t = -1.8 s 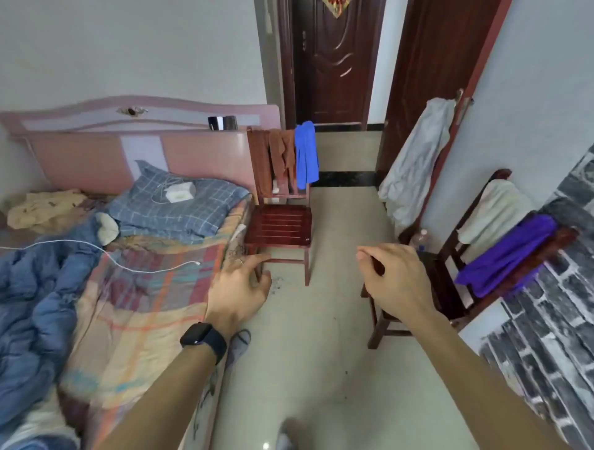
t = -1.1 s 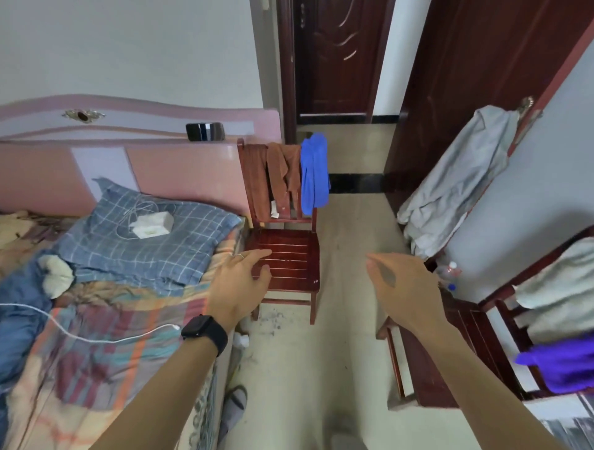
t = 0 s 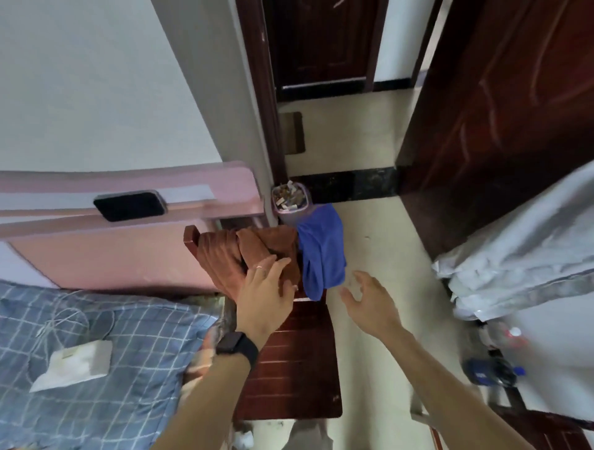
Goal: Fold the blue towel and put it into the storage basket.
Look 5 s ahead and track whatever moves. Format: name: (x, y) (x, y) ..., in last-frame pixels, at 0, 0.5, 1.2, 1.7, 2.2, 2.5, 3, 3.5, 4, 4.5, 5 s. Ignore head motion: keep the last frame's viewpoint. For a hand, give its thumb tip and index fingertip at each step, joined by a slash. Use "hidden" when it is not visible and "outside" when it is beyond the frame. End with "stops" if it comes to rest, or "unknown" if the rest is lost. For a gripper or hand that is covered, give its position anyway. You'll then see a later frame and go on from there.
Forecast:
blue towel: (322, 250) (321, 246) (401, 278) (358, 406) (306, 407) (310, 426) (348, 421) (354, 416) (342, 403) (330, 408) (309, 377)
left hand: (285, 286)/(286, 262) (287, 261)/(283, 228) (377, 338)/(363, 298) (346, 404)/(346, 410) (314, 426)/(313, 431) (299, 449)/outside (313, 386)/(323, 393) (305, 400)/(306, 406) (291, 422)/(283, 428) (266, 406)/(265, 407) (241, 381)/(239, 396)
right hand: (342, 289)/(352, 273) (334, 240)/(339, 249) (445, 254)/(434, 259) (386, 378)/(384, 376) (322, 407)/(310, 424) (318, 407)/(313, 393) (352, 438)/(357, 445) (402, 424)/(396, 421) (397, 392)/(393, 409) (395, 397)/(390, 402) (375, 371)/(369, 375)

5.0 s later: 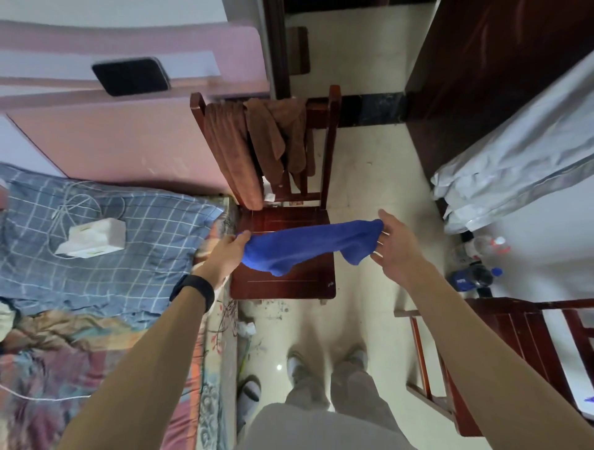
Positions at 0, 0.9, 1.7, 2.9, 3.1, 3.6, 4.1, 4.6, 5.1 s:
blue towel: (311, 244) (302, 247) (292, 270) (291, 253) (291, 253) (287, 244) (291, 248) (291, 246) (297, 257)
left hand: (252, 227)/(249, 246) (226, 245)/(231, 239) (236, 241)/(226, 254) (248, 306)/(237, 309) (257, 300)/(257, 302) (236, 255)/(234, 255) (256, 280)/(254, 286) (256, 280)/(254, 283) (244, 278)/(243, 280)
right hand: (374, 217)/(368, 223) (387, 217)/(382, 214) (359, 230)/(357, 238) (330, 296)/(334, 297) (334, 292)/(338, 295) (334, 243)/(336, 243) (335, 279)/(337, 280) (335, 272)/(337, 276) (359, 263)/(360, 265)

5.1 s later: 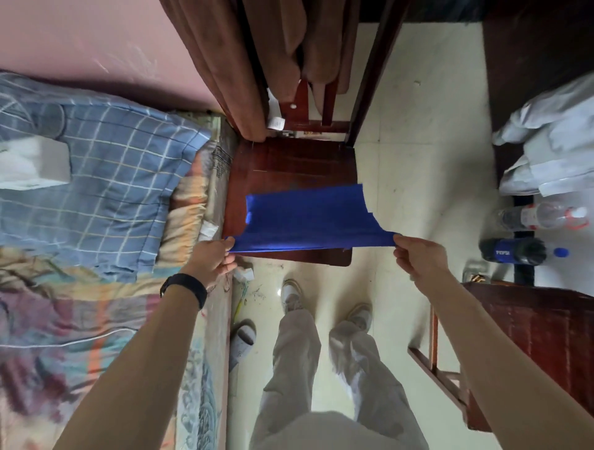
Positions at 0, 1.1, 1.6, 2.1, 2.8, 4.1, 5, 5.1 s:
blue towel: (308, 220) (287, 169) (292, 218) (295, 248) (292, 222) (295, 218) (299, 213) (300, 215)
left hand: (233, 242)/(230, 245) (183, 159)/(181, 161) (233, 258)/(231, 253) (237, 298)/(243, 294) (237, 215)/(232, 226) (278, 221)/(264, 203) (288, 221)/(274, 205) (289, 245)/(272, 241)
right hand: (396, 238)/(396, 242) (407, 157)/(408, 160) (361, 254)/(367, 255) (365, 295)/(362, 288) (358, 208)/(358, 211) (309, 209)/(319, 189) (347, 245)/(349, 252) (349, 247)/(351, 252)

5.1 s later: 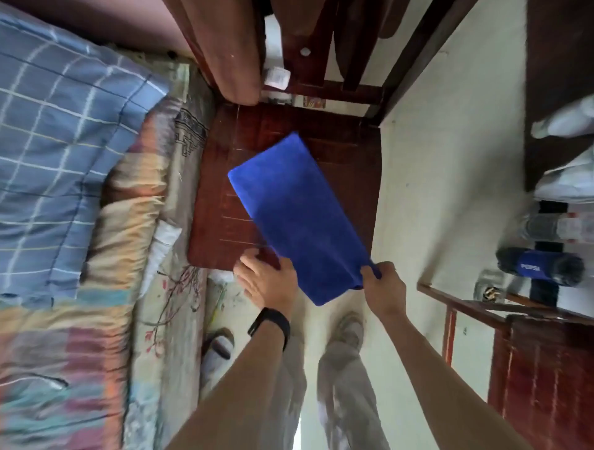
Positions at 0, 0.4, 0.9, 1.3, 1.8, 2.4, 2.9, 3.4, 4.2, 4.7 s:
blue towel: (301, 218) (303, 222) (316, 274) (307, 243) (303, 230) (302, 230) (298, 226) (298, 226) (321, 234) (543, 365)
left hand: (285, 262)/(260, 255) (312, 293)/(314, 303) (296, 347)/(295, 345) (278, 264)/(277, 265) (254, 204)/(255, 219) (260, 226)/(257, 230) (291, 242)/(275, 215) (288, 243)/(256, 213) (289, 236)/(278, 226) (499, 325)/(489, 289)
right hand: (367, 268)/(370, 275) (368, 261)/(371, 272) (377, 325)/(380, 313) (347, 241)/(349, 237) (331, 181)/(336, 195) (328, 176)/(337, 187) (305, 213)/(308, 191) (322, 208)/(346, 182) (346, 238)/(355, 232) outside

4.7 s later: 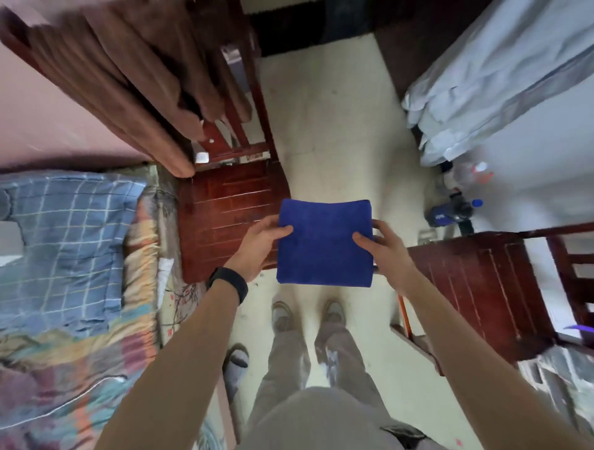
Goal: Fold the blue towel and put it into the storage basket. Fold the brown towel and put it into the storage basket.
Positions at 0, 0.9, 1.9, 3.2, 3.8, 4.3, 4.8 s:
blue towel: (325, 243) outside hidden outside outside stops
left hand: (293, 230)/(293, 219) outside outside outside outside outside outside
right hand: (355, 234)/(359, 223) outside outside outside outside outside unknown

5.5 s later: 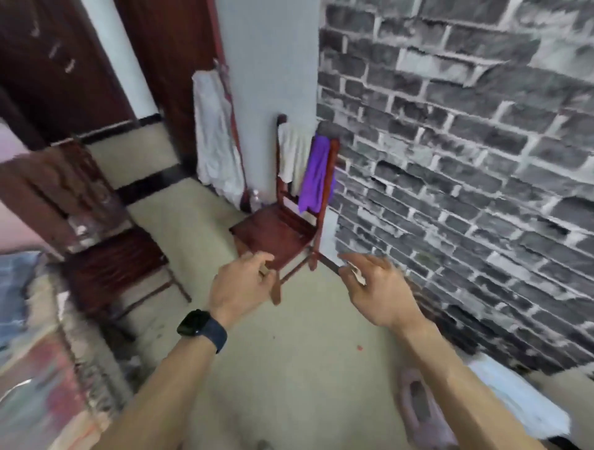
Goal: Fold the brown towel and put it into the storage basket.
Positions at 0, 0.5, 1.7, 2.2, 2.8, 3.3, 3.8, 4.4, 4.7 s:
brown towel: (74, 186) (74, 186) (74, 186) (57, 183) (35, 96) (85, 121) (137, 185) (122, 202) (123, 194)
left hand: (274, 271)/(275, 258) (90, 190)/(90, 179) outside (6, 172)/outside (9, 97)/outside (9, 71)/(10, 68) (92, 114)/(95, 113) (80, 182)/(83, 177) (53, 200)/(60, 203)
right hand: (344, 267)/(338, 261) (146, 163)/(143, 154) (36, 155)/(42, 155) (24, 148)/(29, 151) outside (91, 53)/(91, 60) (85, 107)/(84, 103) (92, 117)/(87, 117) (114, 110)/(111, 113)

